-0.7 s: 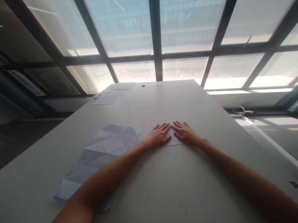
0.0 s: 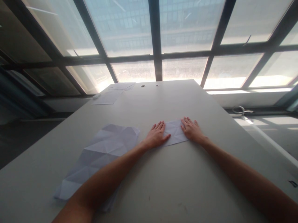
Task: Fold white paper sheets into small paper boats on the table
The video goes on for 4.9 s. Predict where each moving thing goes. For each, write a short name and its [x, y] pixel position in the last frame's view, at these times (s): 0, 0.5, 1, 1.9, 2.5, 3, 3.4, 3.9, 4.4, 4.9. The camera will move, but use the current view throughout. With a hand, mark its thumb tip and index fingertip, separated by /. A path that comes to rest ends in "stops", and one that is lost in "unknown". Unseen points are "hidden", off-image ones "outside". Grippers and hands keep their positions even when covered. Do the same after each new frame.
small folded white paper: [174, 133] [173, 132] [172, 134] [173, 133] [175, 130] [175, 128] [176, 126] [171, 131] [169, 133] [171, 137]
left hand: [170, 135]/[166, 124] [166, 131]/[166, 125] [167, 131]/[167, 129] [171, 137]/[172, 127] [169, 135]/[169, 125] [169, 135]/[170, 126] [166, 132]/[167, 124] [162, 129]/[164, 123] [162, 128]/[168, 124] [170, 135]/[170, 124]
right hand: [182, 126]/[181, 120] [183, 124]/[181, 122] [179, 128]/[176, 124] [176, 130]/[174, 122] [182, 123]/[183, 116] [183, 120]/[184, 114] [185, 119]/[188, 113] [177, 130]/[170, 123] [172, 143]/[165, 134] [171, 136]/[166, 127]

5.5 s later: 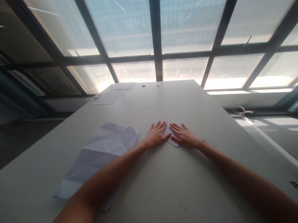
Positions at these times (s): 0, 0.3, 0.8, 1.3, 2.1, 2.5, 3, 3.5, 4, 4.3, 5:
left hand: [171, 134]/[168, 123] [170, 133]/[167, 123] [169, 133]/[166, 123] [169, 133]/[166, 123] [167, 135]/[171, 125] [169, 136]/[173, 128] [169, 136]/[172, 128] [169, 135]/[172, 126] [168, 133]/[170, 126] unknown
right hand: [171, 137]/[168, 126] [172, 138]/[168, 127] [179, 129]/[177, 122] [183, 126]/[182, 120] [173, 135]/[169, 126] [177, 130]/[176, 122] [183, 126]/[182, 121] [176, 133]/[171, 126] [175, 133]/[171, 126] unknown

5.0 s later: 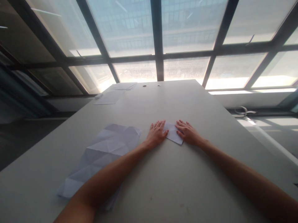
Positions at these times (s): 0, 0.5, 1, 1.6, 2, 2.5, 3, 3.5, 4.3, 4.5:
left hand: [168, 131]/[165, 121] [169, 132]/[167, 123] [169, 132]/[168, 124] [170, 132]/[169, 124] [168, 131]/[166, 124] [167, 132]/[168, 123] [173, 134]/[174, 120] [173, 133]/[174, 122] [174, 139]/[176, 130] [174, 139]/[177, 129]
right hand: [178, 132]/[174, 125] [179, 130]/[176, 123] [179, 131]/[176, 123] [176, 134]/[171, 129] [175, 136]/[170, 132] [175, 135]/[170, 134] [173, 131]/[175, 136] [182, 123]/[181, 126] [182, 127]/[181, 118] [176, 132]/[171, 125]

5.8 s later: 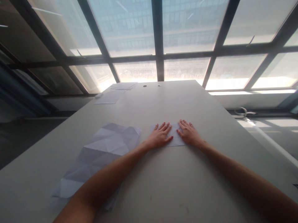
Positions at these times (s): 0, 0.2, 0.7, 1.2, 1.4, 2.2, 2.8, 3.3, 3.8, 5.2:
right hand: [178, 130]/[178, 122] [178, 130]/[178, 122] [178, 130]/[178, 123] [174, 135]/[171, 125] [174, 135]/[171, 125] [179, 130]/[180, 122] [178, 130]/[176, 125] [175, 133]/[174, 124] [181, 128]/[183, 121] [176, 132]/[174, 125]

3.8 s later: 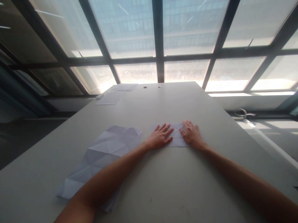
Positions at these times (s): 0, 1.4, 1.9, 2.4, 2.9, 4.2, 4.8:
right hand: [181, 129]/[183, 122] [176, 133]/[174, 126] [181, 129]/[177, 124] [172, 137]/[170, 127] [173, 137]/[173, 126] [186, 130]/[179, 123] [175, 136]/[172, 126]

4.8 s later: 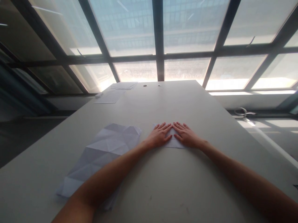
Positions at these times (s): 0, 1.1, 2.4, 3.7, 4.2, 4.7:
right hand: [175, 135]/[172, 124] [179, 130]/[177, 123] [174, 136]/[171, 125] unknown

